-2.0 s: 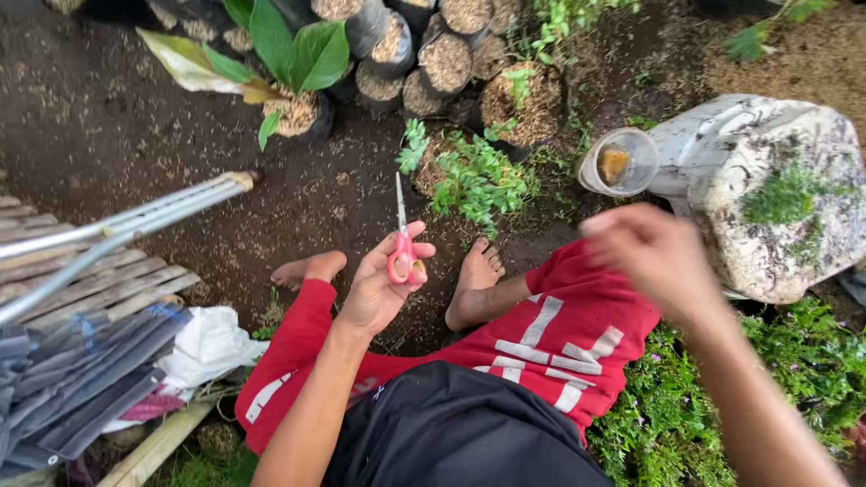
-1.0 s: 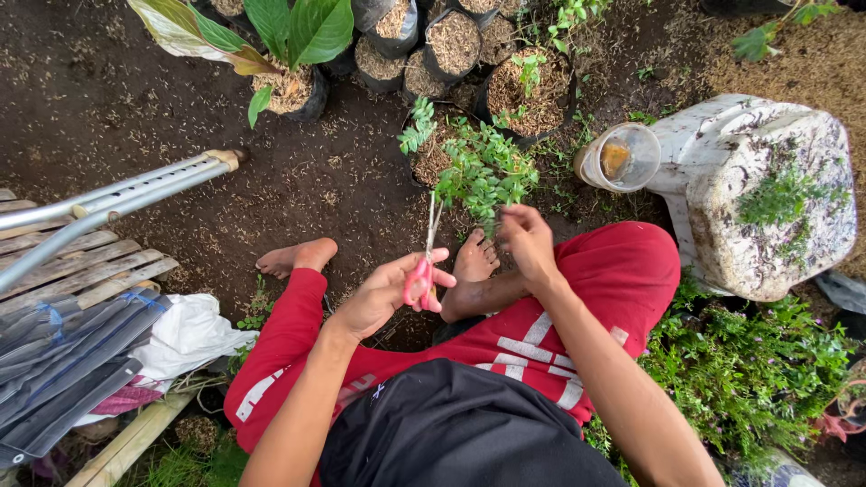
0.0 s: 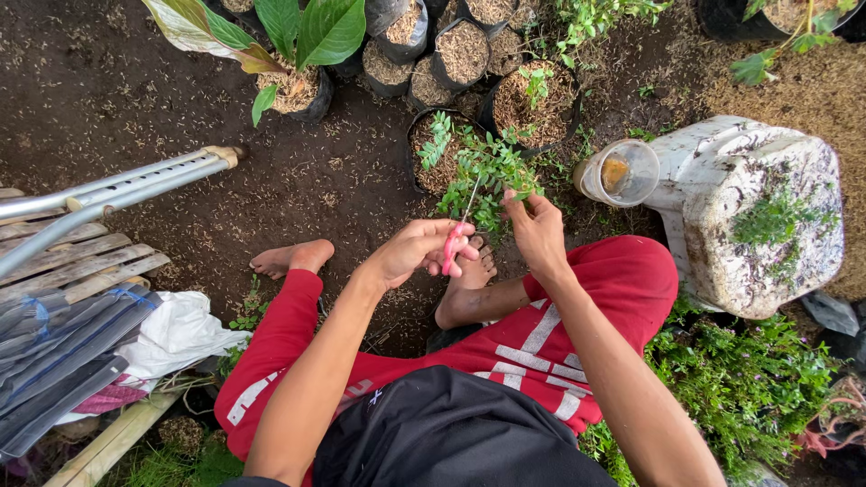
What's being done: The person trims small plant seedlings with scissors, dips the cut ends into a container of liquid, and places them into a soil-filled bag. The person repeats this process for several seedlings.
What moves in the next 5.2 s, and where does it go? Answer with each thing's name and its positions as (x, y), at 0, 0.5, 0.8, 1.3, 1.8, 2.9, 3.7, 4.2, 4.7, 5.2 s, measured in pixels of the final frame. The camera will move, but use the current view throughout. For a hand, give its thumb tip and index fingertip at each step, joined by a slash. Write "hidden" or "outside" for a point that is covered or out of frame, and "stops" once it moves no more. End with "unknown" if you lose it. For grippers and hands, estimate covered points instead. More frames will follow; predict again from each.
red-handled scissors: (457, 233) (462, 225) (459, 225) (456, 229) (415, 279) (462, 257) (453, 241) stops
small leafy cutting: (511, 189) (519, 194) (519, 194) (519, 193) (604, 223) (776, 218) hidden hidden hidden hidden
pile of green cuttings: (771, 219) (771, 219) (771, 219) (771, 219) (771, 219) (771, 219) (771, 219) (762, 217) (775, 249) (779, 248)
left hand: (457, 234)/(472, 229) (464, 226)/(476, 219) (463, 229)/(472, 219) (456, 233)/(468, 221) (400, 297)/(403, 272) (440, 273)/(444, 246) (563, 252)/(557, 228) (701, 238)/(733, 181) (716, 277)/(760, 211) (621, 196)/(618, 186)
right hand: (508, 193)/(504, 200) (515, 195)/(512, 199) (517, 196)/(513, 201) (516, 199)/(513, 204) (635, 245)/(633, 232) (785, 255)/(797, 224) (704, 120)/(707, 97) (793, 120)/(797, 113) (791, 120)/(791, 113) (750, 92)/(746, 85)

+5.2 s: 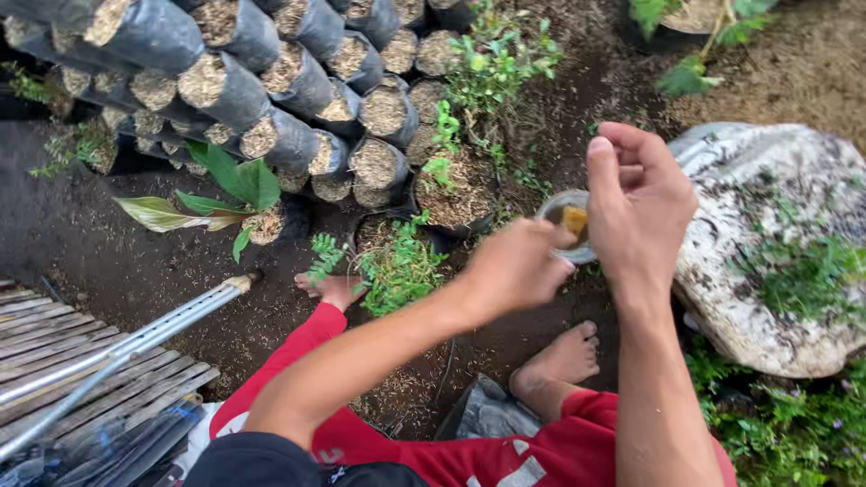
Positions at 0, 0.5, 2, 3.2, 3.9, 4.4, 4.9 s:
soil-filled black bag: (377, 166) (377, 166) (693, 210) (687, 208) (685, 209) (679, 209) (678, 208)
small yellow sponge: (574, 221) (574, 221) hidden (805, 227) outside (758, 216) (675, 224)
left hand: (555, 259)/(555, 247) (369, 177)/(368, 193) (628, 206)/(619, 210) (744, 216)/(779, 197) (802, 194)/(826, 186) (556, 224)/(550, 225) (636, 221)/(666, 202)
right hand: (599, 144)/(603, 134) (564, 158)/(568, 151) (730, 219)/(765, 231) (715, 218)/(772, 207) (725, 221)/(765, 209) (750, 223)/(780, 208) (742, 223)/(773, 203)

